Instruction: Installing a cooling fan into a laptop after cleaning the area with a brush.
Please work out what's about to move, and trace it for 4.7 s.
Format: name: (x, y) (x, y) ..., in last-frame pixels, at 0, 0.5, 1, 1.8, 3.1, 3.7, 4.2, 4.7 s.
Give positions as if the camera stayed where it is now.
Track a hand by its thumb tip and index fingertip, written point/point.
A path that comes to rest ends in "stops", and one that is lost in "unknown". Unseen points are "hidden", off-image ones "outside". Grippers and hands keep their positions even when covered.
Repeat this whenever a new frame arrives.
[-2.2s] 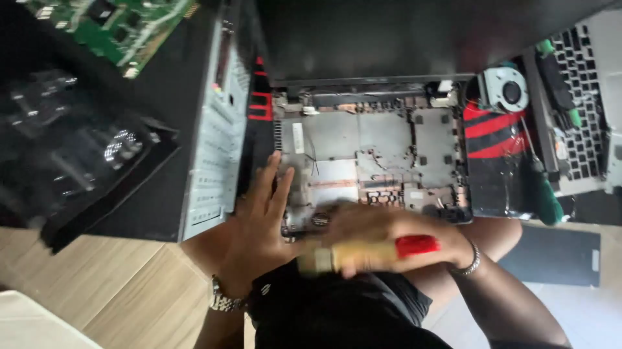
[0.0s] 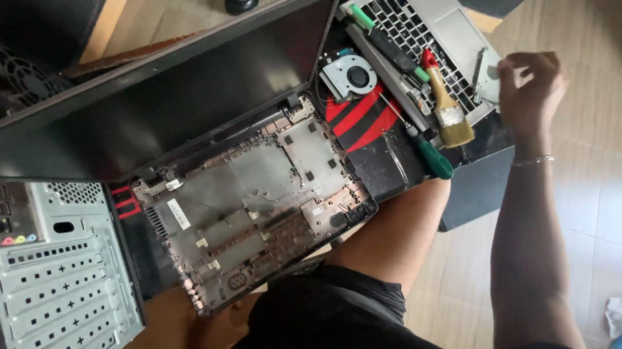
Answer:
silver laptop cooling fan: (350, 77) (350, 77) (350, 77) (355, 147) (322, 194) (268, 169) (265, 169) (262, 169)
silver metal drive caddy: (489, 80) (462, 86) stops
right hand: (506, 62)/(505, 63) (482, 75)/(476, 76) (369, 102)/(366, 60) (355, 189)/(362, 110) (351, 204)/(349, 189) (289, 166)/(288, 151) (286, 163)/(285, 149) (282, 165)/(280, 145)

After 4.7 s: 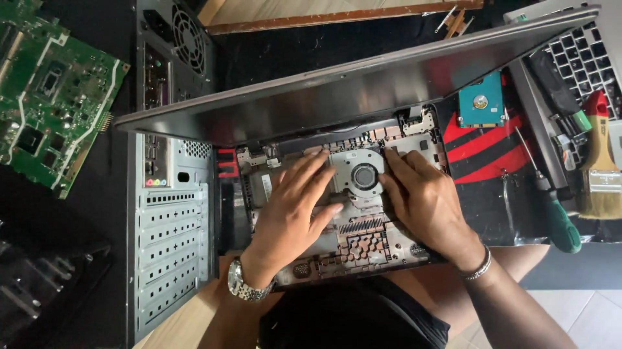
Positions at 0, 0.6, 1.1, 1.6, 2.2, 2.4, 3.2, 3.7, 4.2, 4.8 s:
open laptop with exposed chassis: (345, 199) (344, 198) (345, 199) (348, 196) (342, 206) (343, 211) (342, 201) stops
left hand: (341, 204)/(333, 169) (343, 201)/(343, 168) (347, 213)/(359, 173) (350, 214)/(356, 173) (344, 218)/(355, 177) (342, 217)/(354, 179) (345, 213)/(355, 177) (348, 220)/(358, 178) (352, 217)/(356, 172) (358, 206)/(348, 173)
right hand: (380, 176)/(383, 154) (397, 224)/(397, 201) (383, 255)/(392, 227) (386, 272)/(385, 264) (381, 277)/(373, 273) (360, 293)/(381, 278) (470, 78)/(472, 115) (501, 133)/(524, 107) outside (545, 221)/(584, 213)

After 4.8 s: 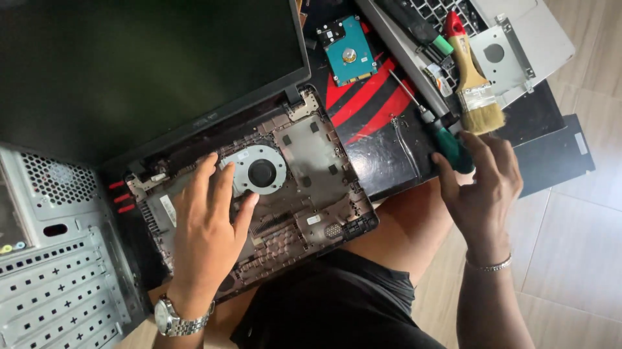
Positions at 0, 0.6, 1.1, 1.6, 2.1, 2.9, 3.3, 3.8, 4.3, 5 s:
green-handled screwdriver: (437, 134) (501, 156) (503, 137) (492, 133) (448, 168) (361, 170) (368, 173) (372, 181) (407, 202) (438, 172)
left hand: (256, 195)/(233, 167) (266, 191)/(272, 183) (266, 184)/(263, 173) (266, 182)/(263, 172) (271, 196)/(266, 174) (262, 201)/(260, 187) (265, 202)/(262, 193) (272, 205)/(266, 200) (276, 206)/(272, 199) (261, 174)/(270, 176)
right hand: (435, 150)/(463, 132) (538, 167)/(568, 149) (539, 144)/(583, 128) (527, 140)/(566, 126) (485, 175)/(512, 145) (390, 168)/(406, 136) (396, 170)/(414, 140) (403, 175)/(425, 142) (442, 178)/(461, 144) (436, 167)/(464, 149)

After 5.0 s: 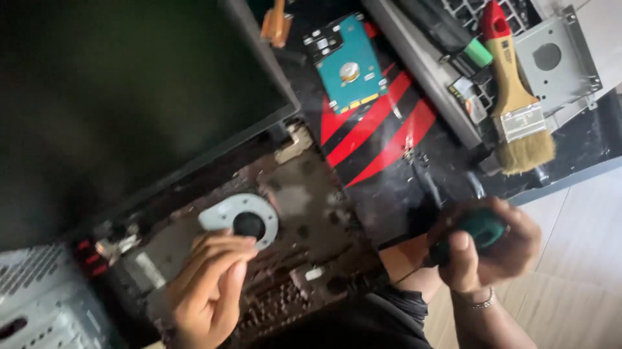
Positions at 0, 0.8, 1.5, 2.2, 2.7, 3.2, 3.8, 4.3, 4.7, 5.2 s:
green-handled screwdriver: (462, 242) (457, 239) (455, 237) (453, 234) (429, 304) (274, 304) (279, 287) (313, 271) (382, 130) (560, 220)
left hand: (238, 260)/(251, 254) (247, 281)/(242, 274) (249, 282)/(241, 275) (241, 272)/(243, 262) (254, 260)/(253, 258) (265, 286)/(263, 283) (269, 287)/(266, 285) (287, 285)/(267, 281) (273, 274)/(264, 276) (272, 270)/(266, 266)
right hand: (460, 233)/(497, 211) (437, 241)/(490, 226) (440, 241)/(488, 227) (433, 234)/(477, 217) (404, 312)/(423, 278) (259, 308)/(254, 286) (265, 293)/(257, 273) (311, 279)/(294, 260) (377, 147)/(382, 116) (551, 240)/(541, 183)

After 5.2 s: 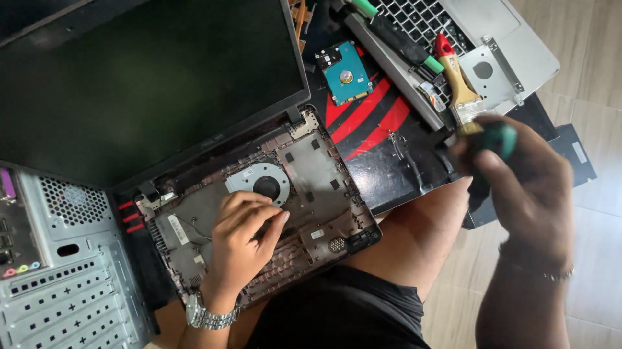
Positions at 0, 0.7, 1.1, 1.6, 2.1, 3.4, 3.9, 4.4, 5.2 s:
green-handled screwdriver: (486, 142) (505, 160) (492, 161) (381, 186) (363, 189) (371, 197) (362, 202) (361, 187) (367, 174)
left hand: (287, 214)/(281, 212) (277, 207)/(276, 200) (277, 206)/(275, 203) (277, 221)/(270, 206) (274, 217)/(267, 208) (283, 219)/(276, 217) (286, 221)/(282, 218) (285, 219)/(274, 210) (264, 216)/(274, 197)
right hand: (480, 151)/(473, 124) (525, 160)/(557, 152) (510, 160)/(541, 154) (411, 189)/(421, 169) (398, 187)/(399, 170) (400, 196)/(410, 176) (384, 210)/(402, 173) (379, 190)/(408, 141) (385, 185)/(400, 146)

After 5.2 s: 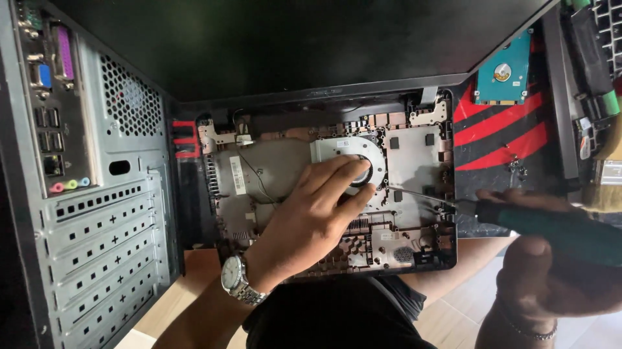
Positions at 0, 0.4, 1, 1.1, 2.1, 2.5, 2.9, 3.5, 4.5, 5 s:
green-handled screwdriver: (505, 216) (502, 220) (482, 237) (467, 236) (444, 236) (436, 238) (442, 242) (444, 222) (444, 239) (448, 228)
left hand: (338, 200)/(368, 189) (339, 200)/(367, 190) (340, 203)/(370, 191) (337, 200)/(371, 192) (337, 199)/(380, 197) (342, 201)/(377, 193) (339, 199)/(383, 193) (339, 206)/(375, 190) (357, 204)/(369, 192) (356, 206)/(372, 192)
right hand: (524, 239)/(588, 212) (513, 236)/(606, 228) (509, 297)/(532, 260) (502, 273)/(474, 219) (446, 258)/(496, 238) (456, 273)/(471, 232) (463, 275)/(472, 223) (465, 256)/(491, 187) (430, 250)/(464, 215) (422, 242)/(474, 189)

